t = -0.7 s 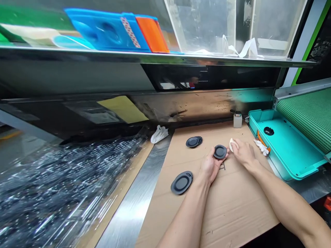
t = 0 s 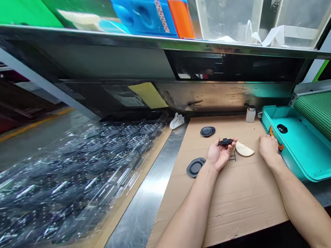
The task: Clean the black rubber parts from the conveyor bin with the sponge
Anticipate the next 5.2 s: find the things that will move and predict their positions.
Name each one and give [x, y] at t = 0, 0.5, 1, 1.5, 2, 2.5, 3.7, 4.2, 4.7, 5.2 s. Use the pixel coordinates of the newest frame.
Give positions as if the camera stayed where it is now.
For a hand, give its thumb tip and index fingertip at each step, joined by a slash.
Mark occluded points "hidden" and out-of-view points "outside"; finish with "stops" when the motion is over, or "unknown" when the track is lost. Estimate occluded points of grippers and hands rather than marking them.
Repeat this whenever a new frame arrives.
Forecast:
black oval rubber part: [226, 143] [233, 148] [237, 154] [237, 156] hidden hidden [226, 147] [226, 146] [226, 143] [235, 146]
cream half-round sponge: [244, 149] [244, 149] [244, 149] [244, 149] [244, 149] [244, 149] [244, 149] [244, 149] [241, 140] [246, 139]
small white cloth: [256, 144] [242, 145] [237, 143] [238, 144] [237, 144] [238, 143] [250, 157] [255, 139] [269, 155] [269, 155]
left hand: [221, 138]/[233, 137] [228, 137]/[240, 145] [236, 139]/[242, 155] [236, 141]/[237, 158] [235, 141]/[238, 157] [236, 142]/[239, 156] [224, 142]/[234, 144] [223, 139]/[235, 142] [222, 137]/[226, 133] [233, 139]/[238, 139]
right hand: [261, 140]/[260, 140] [244, 142]/[241, 142] [240, 146]/[238, 148] [241, 149]/[240, 150] [239, 147]/[239, 149] [239, 147]/[239, 149] [247, 141]/[244, 142] [251, 136]/[248, 135] [239, 146]/[238, 141] [244, 142]/[244, 140]

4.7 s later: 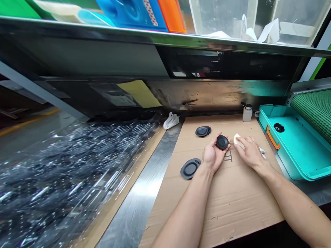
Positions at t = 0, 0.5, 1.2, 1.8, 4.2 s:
black oval rubber part: [222, 143] [231, 146] [238, 145] [227, 152] outside
left hand: [218, 137]/[222, 133] [229, 138]/[234, 139] [247, 151]/[232, 129] [234, 156]/[230, 146] [244, 244]/[246, 244]
right hand: [236, 145]/[235, 140] [241, 142]/[241, 139] [244, 145]/[242, 141] [241, 145]/[242, 143] unknown

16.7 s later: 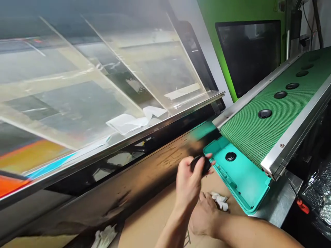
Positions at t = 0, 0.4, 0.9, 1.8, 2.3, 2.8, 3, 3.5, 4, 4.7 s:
black oval rubber part: [201, 165] [172, 237] [172, 237] [173, 238] [173, 233] [174, 229] [172, 231] [168, 235] [180, 233] [187, 236]
cream half-round sponge: hidden [190, 202] [170, 232] [177, 224] [178, 226] [183, 223] [191, 212] [184, 215] stops
small white cloth: [220, 200] [220, 200] [220, 200] [220, 200] [220, 200] [220, 200] [220, 200] [200, 191] hidden hidden
left hand: [206, 158]/[199, 162] [163, 228]/[173, 219] [164, 226]/[169, 218] [168, 223]/[177, 212] [170, 223]/[177, 218] [169, 223]/[178, 214] [161, 225]/[170, 217] [163, 231]/[174, 219] [170, 224]/[182, 220] [174, 223]/[194, 232]
right hand: [189, 219]/[187, 211] [185, 210]/[185, 197] [166, 239]/[162, 232] [172, 227]/[170, 219] [176, 226]/[179, 223] [179, 227]/[182, 219] [185, 204]/[193, 201] [203, 189]/[205, 188] [177, 226]/[181, 226] [186, 223]/[194, 224]

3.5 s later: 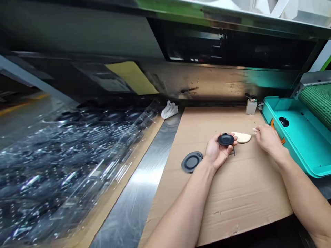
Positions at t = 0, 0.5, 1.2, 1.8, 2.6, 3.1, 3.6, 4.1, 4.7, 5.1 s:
black oval rubber part: [226, 140] [233, 145] [238, 150] [228, 144] [234, 148] [236, 150] [238, 153] [237, 150] [240, 154] [233, 148]
small white cloth: [255, 130] hidden hidden hidden hidden [244, 145] [243, 145] [243, 145] [244, 146] hidden
left hand: [223, 134]/[234, 133] [228, 134]/[239, 138] [234, 136]/[243, 153] [221, 136]/[234, 140] [227, 135]/[239, 143] [232, 138]/[241, 144] [233, 138]/[241, 151] [232, 138]/[240, 146] [237, 138]/[243, 151] [228, 139]/[239, 144]
right hand: [259, 131]/[256, 132] [237, 139]/[236, 142] [240, 143]/[242, 149] [241, 139]/[239, 141] [241, 140]/[241, 146] [238, 143]/[237, 145] [239, 145]/[239, 149] [240, 143]/[238, 147] [242, 146]/[241, 150] [245, 142]/[243, 145]

